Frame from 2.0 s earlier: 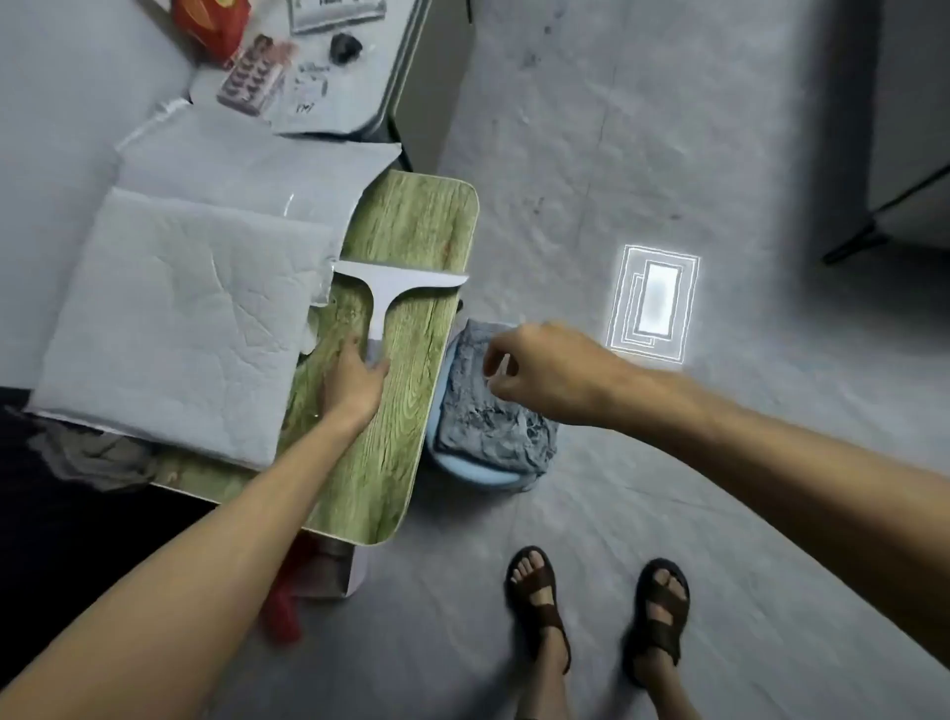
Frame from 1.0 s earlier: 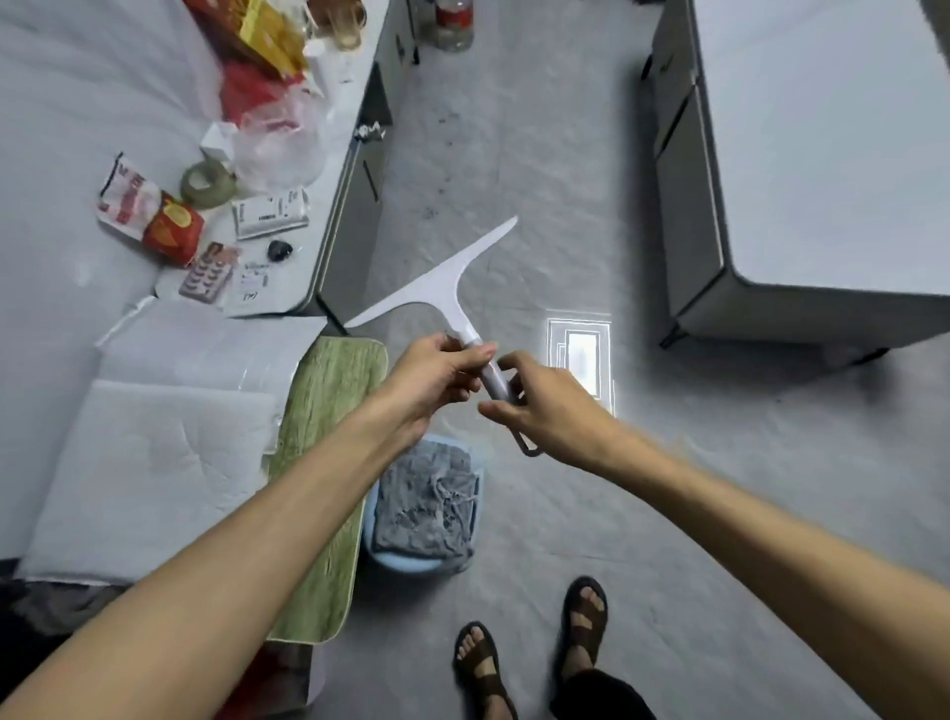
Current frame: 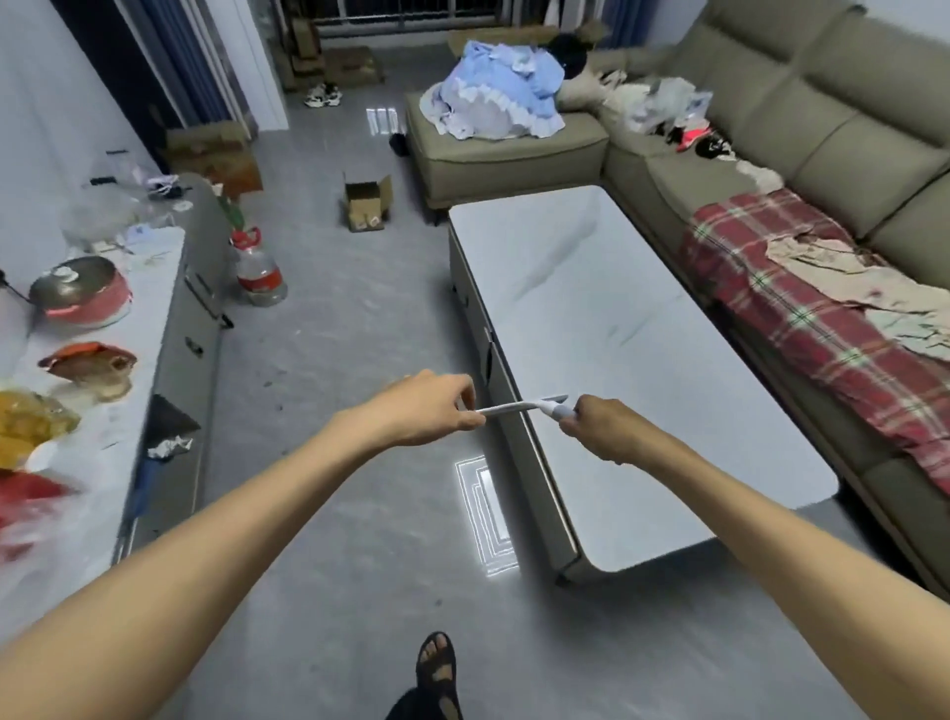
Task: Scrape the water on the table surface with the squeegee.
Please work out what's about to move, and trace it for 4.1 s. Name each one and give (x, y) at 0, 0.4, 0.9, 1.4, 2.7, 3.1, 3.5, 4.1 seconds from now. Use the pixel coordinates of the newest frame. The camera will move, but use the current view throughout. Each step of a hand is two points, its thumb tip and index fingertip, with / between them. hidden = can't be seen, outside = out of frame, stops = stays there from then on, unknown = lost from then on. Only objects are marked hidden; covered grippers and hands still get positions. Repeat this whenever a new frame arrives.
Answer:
white plastic squeegee: (543, 405) (535, 237) (522, 139) (547, 122) (590, 174) (610, 176) (585, 189) (578, 175)
left hand: (482, 415)/(470, 412) (479, 226)/(475, 233) (471, 134)/(469, 134) (504, 110)/(505, 113) (538, 188)/(542, 188) (536, 189)/(539, 188) (536, 190)/(539, 189) (532, 184)/(528, 185)
right hand: (552, 407)/(577, 425) (547, 258)/(548, 251) (528, 149)/(528, 156) (545, 135)/(544, 142) (586, 181)/(592, 178) (605, 182)/(607, 183) (580, 192)/(585, 193) (572, 184)/(579, 182)

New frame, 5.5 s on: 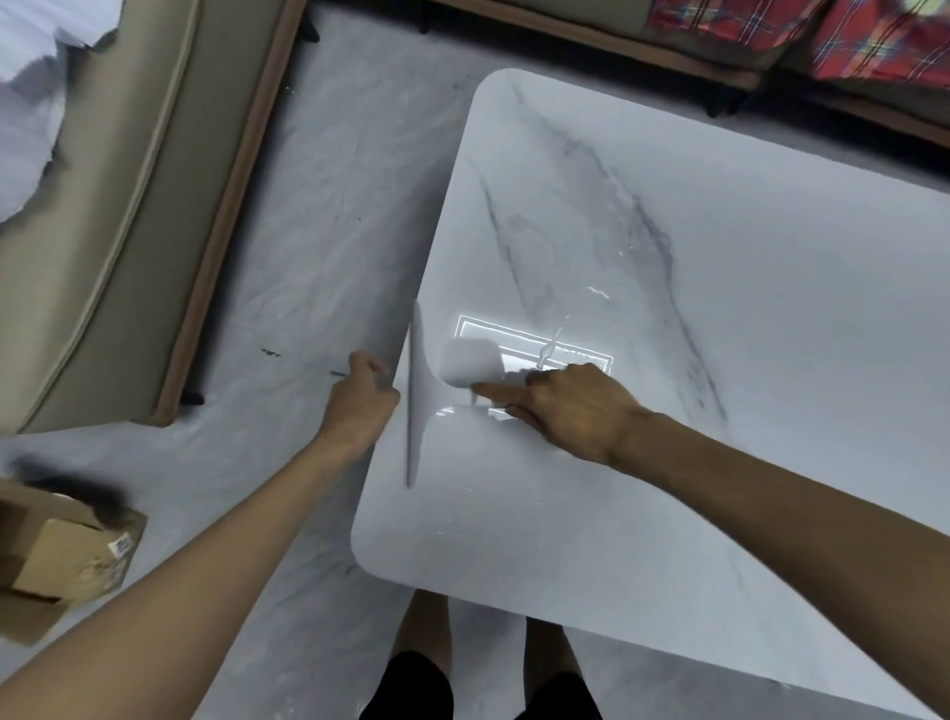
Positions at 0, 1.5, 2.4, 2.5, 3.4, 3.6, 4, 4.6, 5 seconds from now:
white plastic squeegee: (442, 396) (428, 581) (588, 591) (660, 569) (663, 431) (780, 439) (513, 502) (733, 302) (632, 182)
left hand: (395, 394)/(387, 374) (371, 562)/(371, 542) (477, 581)/(477, 558) (492, 581)/(490, 558) (519, 515)/(515, 514) (537, 496)/(538, 506) (434, 438)/(427, 435) (523, 381)/(520, 365) (541, 354)/(520, 347)
right hand: (517, 401)/(482, 381) (488, 579)/(456, 558) (666, 582)/(624, 566) (735, 567)/(689, 548) (745, 433)/(705, 418) (856, 441)/(807, 424) (561, 479)/(522, 469) (818, 314)/(781, 299) (695, 212)/(667, 201)

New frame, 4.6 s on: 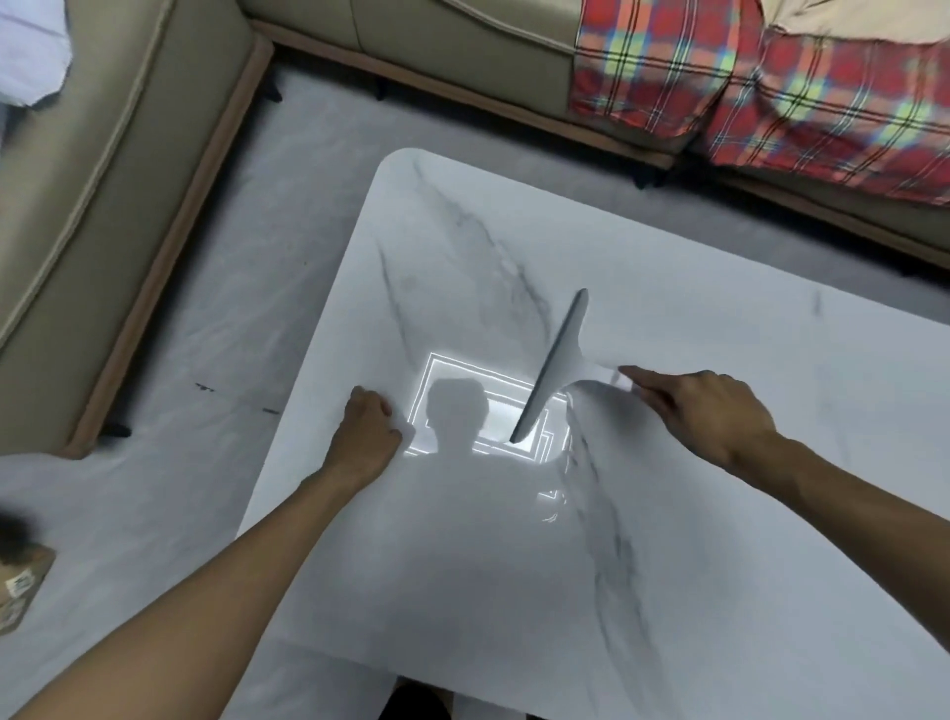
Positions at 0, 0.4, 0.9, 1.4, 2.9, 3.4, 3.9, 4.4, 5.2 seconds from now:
white plastic squeegee: (576, 368) (492, 256) (608, 239) (672, 346) (676, 436) (459, 507) (605, 379) (664, 480) (739, 573)
left hand: (392, 432)/(389, 416) (418, 406)/(404, 397) (466, 412)/(468, 397) (466, 419)/(468, 404) (466, 517)/(467, 487) (370, 489)/(382, 502) (425, 516)/(447, 515) (419, 543)/(415, 507) (496, 640)/(499, 602)
right hand: (640, 385)/(619, 368) (544, 286)/(527, 273) (652, 272)/(641, 258) (717, 393)/(700, 372) (748, 493)/(718, 447) (515, 489)/(477, 471) (675, 403)/(654, 382) (715, 530)/(693, 490) (832, 626)/(791, 580)

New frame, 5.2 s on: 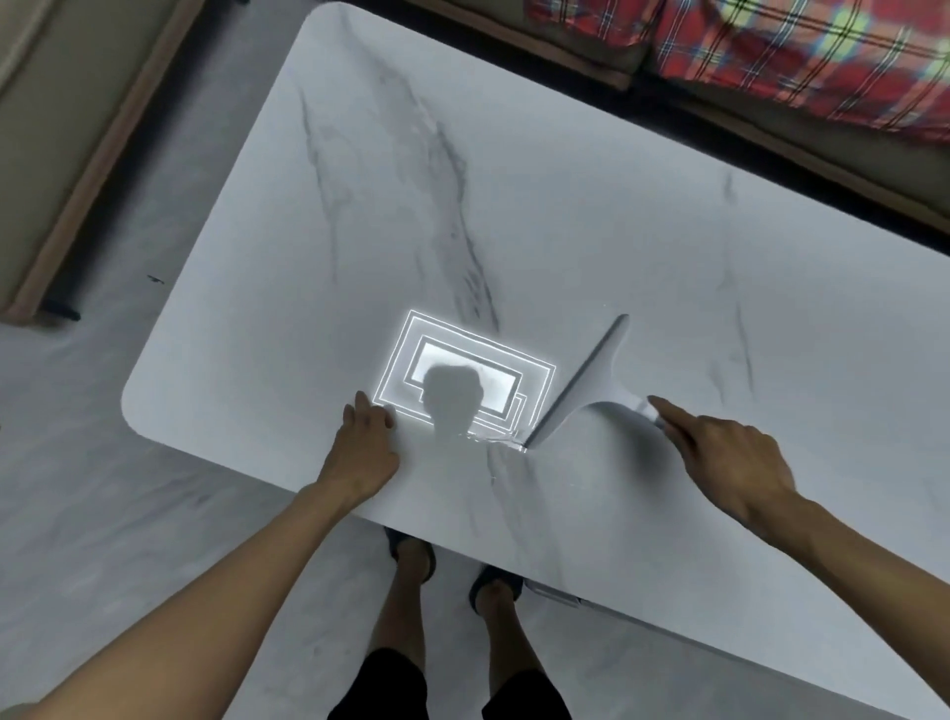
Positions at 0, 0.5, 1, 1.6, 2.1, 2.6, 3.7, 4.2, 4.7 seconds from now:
white plastic squeegee: (601, 386) (376, 505) (598, 490) (491, 531) (720, 497) (564, 580) (700, 161) (808, 288) (792, 231)
left hand: (378, 454)/(388, 426) (327, 488)/(331, 465) (364, 498)/(372, 477) (408, 521)/(417, 494) (537, 549)/(535, 519) (477, 537)/(474, 515) (557, 378)/(558, 369) (561, 366)/(558, 349) (575, 355)/(560, 340)
right hand: (670, 418)/(649, 394) (448, 500)/(406, 478) (659, 512)/(629, 482) (568, 533)/(534, 511) (796, 500)/(756, 481) (616, 535)/(571, 537) (725, 187)/(711, 172) (862, 312)/(838, 287) (831, 274)/(817, 248)

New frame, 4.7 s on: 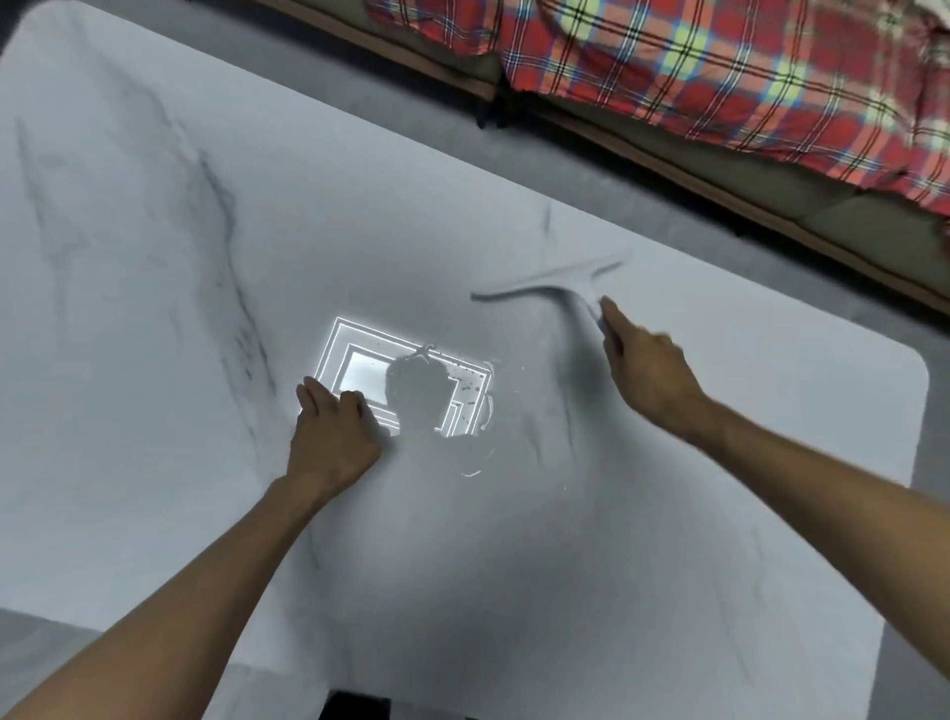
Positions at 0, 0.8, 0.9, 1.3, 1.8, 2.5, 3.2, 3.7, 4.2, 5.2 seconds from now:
white plastic squeegee: (576, 282) (440, 247) (429, 293) (564, 432) (477, 277) (612, 426) (695, 446) (696, 323) (610, 292) (811, 308)
left hand: (351, 424)/(347, 401) (340, 459)/(348, 427) (338, 460)/(346, 431) (341, 492)/(354, 471) (321, 478)/(333, 463) (424, 534)/(435, 507) (458, 491)/(459, 481) (535, 473)/(523, 461) (544, 468)/(531, 430) (569, 473)/(551, 444)
right hand: (611, 332)/(605, 299) (471, 295)/(465, 256) (481, 351)/(466, 309) (625, 462)/(599, 417) (514, 322)/(503, 288) (680, 453)/(647, 411) (758, 499)/(733, 458) (735, 387)/(722, 350) (665, 321)/(638, 286) (822, 337)/(804, 330)

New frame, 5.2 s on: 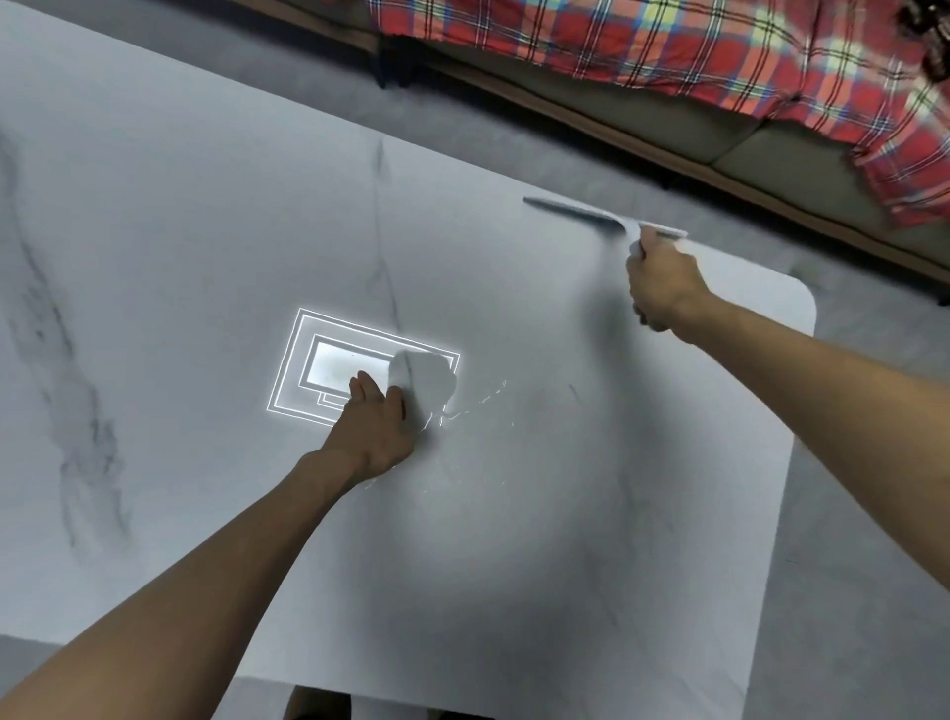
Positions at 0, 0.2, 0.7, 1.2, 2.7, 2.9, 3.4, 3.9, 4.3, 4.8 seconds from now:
white plastic squeegee: (628, 226) (613, 302) (556, 213) (382, 445) (295, 617) (423, 619) outside (460, 696) (608, 704) outside
left hand: (394, 423)/(387, 396) (389, 433)/(389, 412) (355, 446)/(354, 431) (230, 589)/(234, 557) (208, 693)/(213, 650) (259, 690)/(262, 642) (204, 693)/(204, 660) outside/(363, 679) outside/(431, 711) outside
right hand: (640, 256)/(628, 252) (618, 358)/(627, 319) (556, 261)/(556, 225) (446, 506)/(418, 452) (377, 636)/(360, 596) (504, 660)/(483, 612) outside/(328, 683) (549, 700)/(516, 663) (677, 714)/(632, 666) (408, 710)/(384, 681)

